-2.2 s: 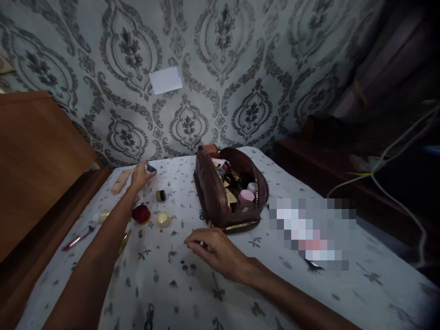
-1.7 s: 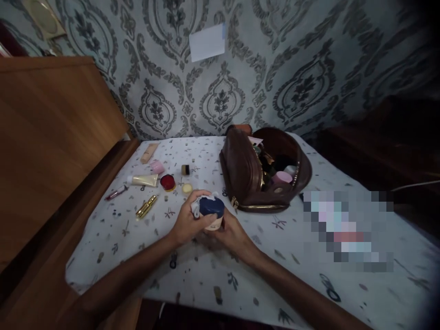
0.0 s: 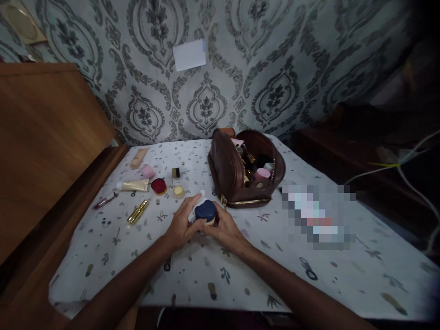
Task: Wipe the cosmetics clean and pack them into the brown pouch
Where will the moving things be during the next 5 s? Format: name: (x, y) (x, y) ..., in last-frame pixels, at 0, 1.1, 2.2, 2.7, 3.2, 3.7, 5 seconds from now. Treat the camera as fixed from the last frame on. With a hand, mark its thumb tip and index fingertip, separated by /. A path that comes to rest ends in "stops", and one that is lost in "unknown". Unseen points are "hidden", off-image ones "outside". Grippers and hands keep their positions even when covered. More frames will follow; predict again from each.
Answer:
beige jar with navy lid: (206, 214) (204, 210) (199, 210) (204, 215) (208, 202) (213, 205) (300, 166)
white wipe: (196, 210) (190, 208) (184, 211) (198, 207) (213, 213) (198, 217) (230, 176)
left hand: (204, 218)/(202, 194) (205, 224)/(199, 193) (200, 218)/(199, 197) (203, 224)/(208, 202) (209, 228)/(220, 221) (198, 224)/(207, 221) (237, 165)/(241, 162)
right hand: (197, 223)/(201, 210) (197, 218)/(200, 196) (206, 210)/(203, 207) (207, 206)/(203, 204) (215, 194)/(209, 203) (216, 197)/(212, 207) (291, 185)/(303, 148)

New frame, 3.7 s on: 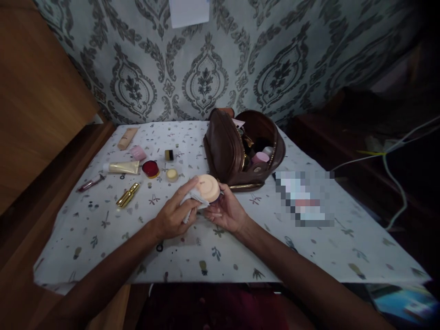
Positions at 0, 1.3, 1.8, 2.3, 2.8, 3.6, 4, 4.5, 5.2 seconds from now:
beige jar with navy lid: (209, 189) (308, 149) (280, 101) (245, 114) hidden hidden hidden hidden hidden
white wipe: (193, 201) (232, 158) hidden hidden hidden hidden hidden hidden hidden
brown pouch: (244, 151) (244, 151) (247, 157) (245, 160) (244, 161) (244, 161) (246, 157) (244, 153) (243, 151)
left hand: (193, 208)/(203, 205) (241, 146)/(244, 143) (243, 119)/(248, 121) (242, 120)/(242, 122) (241, 122)/(243, 123) (240, 121)/(241, 124) (240, 119)/(240, 124) (230, 118)/(245, 109) (177, 198)/(176, 199)
right hand: (212, 181)/(207, 191) (299, 169)/(322, 127) (276, 107)/(284, 88) (247, 126)/(243, 112) unknown

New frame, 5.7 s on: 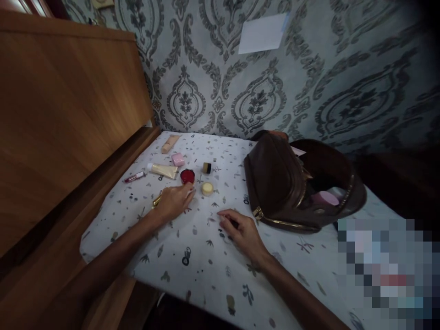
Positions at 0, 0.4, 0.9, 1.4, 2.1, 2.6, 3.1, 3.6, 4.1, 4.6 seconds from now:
red and gold jar: (188, 177) (189, 177) (204, 191) (225, 211) (218, 217) (218, 217) (218, 214) (211, 240) (211, 244) (210, 232)
white wipe: hidden hidden hidden (208, 206) (208, 217) (208, 225) (211, 214) (214, 228) hidden hidden
left hand: (194, 192)/(190, 192) (197, 180)/(188, 171) (211, 195)/(208, 183) (217, 210)/(216, 190) (218, 207)/(223, 206) (217, 202)/(225, 212) (213, 212)/(215, 195) (215, 215)/(236, 224) (227, 233)/(238, 232) (218, 211)/(219, 210)
right hand: (222, 218)/(215, 217) (223, 218)/(217, 218) (220, 219)/(220, 200) (222, 222)/(228, 200) (214, 229)/(221, 211) (210, 230)/(219, 212) (213, 228)/(221, 211) (214, 261)/(206, 223) (211, 243)/(209, 234) (216, 251)/(210, 227)

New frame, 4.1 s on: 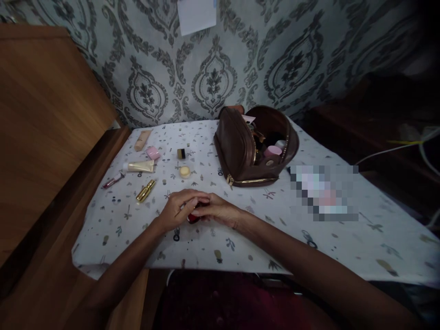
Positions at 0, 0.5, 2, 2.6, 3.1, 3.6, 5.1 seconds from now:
red and gold jar: (194, 216) (192, 207) (199, 191) (307, 147) (295, 115) (270, 128) (261, 131)
white wipe: hidden hidden (186, 192) (237, 149) (246, 132) hidden (195, 145)
left hand: (198, 199)/(210, 198) (188, 185)/(191, 185) (201, 196)/(197, 180) (246, 151)/(251, 140) (238, 125)/(264, 132) unknown
right hand: (190, 213)/(189, 208) (194, 218)/(188, 202) (198, 207)/(196, 178) (294, 160)/(294, 136) (285, 127)/(288, 114) (271, 138)/(270, 132) (262, 147)/(252, 139)

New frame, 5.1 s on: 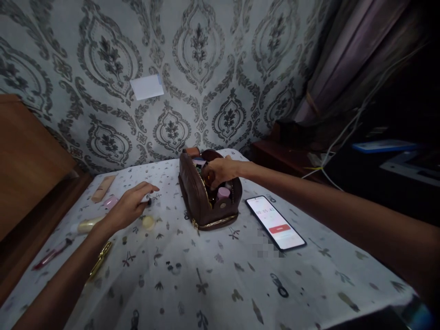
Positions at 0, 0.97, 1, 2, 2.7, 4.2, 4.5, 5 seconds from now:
red and gold jar: (209, 175) (212, 185) stops
pink jar: (110, 203) (111, 204) (111, 204) (172, 234) (172, 264) (155, 272) (162, 252) (167, 241)
white wipe: (149, 196) hidden hidden (159, 245) hidden (153, 251) (151, 256) (158, 251)
left hand: (141, 203)/(158, 193) (112, 201)/(115, 193) (114, 202)/(116, 194) (168, 243)/(168, 218) (168, 243)/(172, 225) (156, 230)/(166, 238) (146, 226)/(167, 224) (166, 249)/(168, 223)
right hand: (212, 189)/(205, 182) (205, 183)/(197, 179) (202, 190)/(194, 187) (167, 251)/(170, 225) (166, 270)/(159, 252) (154, 297)/(153, 260) (155, 270)/(161, 243) (164, 257)/(173, 231)

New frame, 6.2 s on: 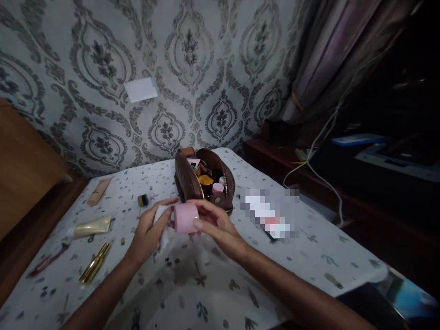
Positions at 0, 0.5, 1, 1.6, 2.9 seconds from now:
pink jar: (185, 217) (225, 153) (209, 154) (204, 166) (200, 168)
white wipe: (164, 226) hidden hidden hidden (163, 182)
brown pouch: (204, 181) (208, 190) (208, 190) (209, 189) (206, 185)
left hand: (170, 205)/(176, 198) (194, 163)/(209, 161) unknown
right hand: (193, 221)/(187, 204) (226, 159)/(231, 146) (208, 160)/(206, 149) (202, 170)/(201, 164) (209, 184)/(208, 176)

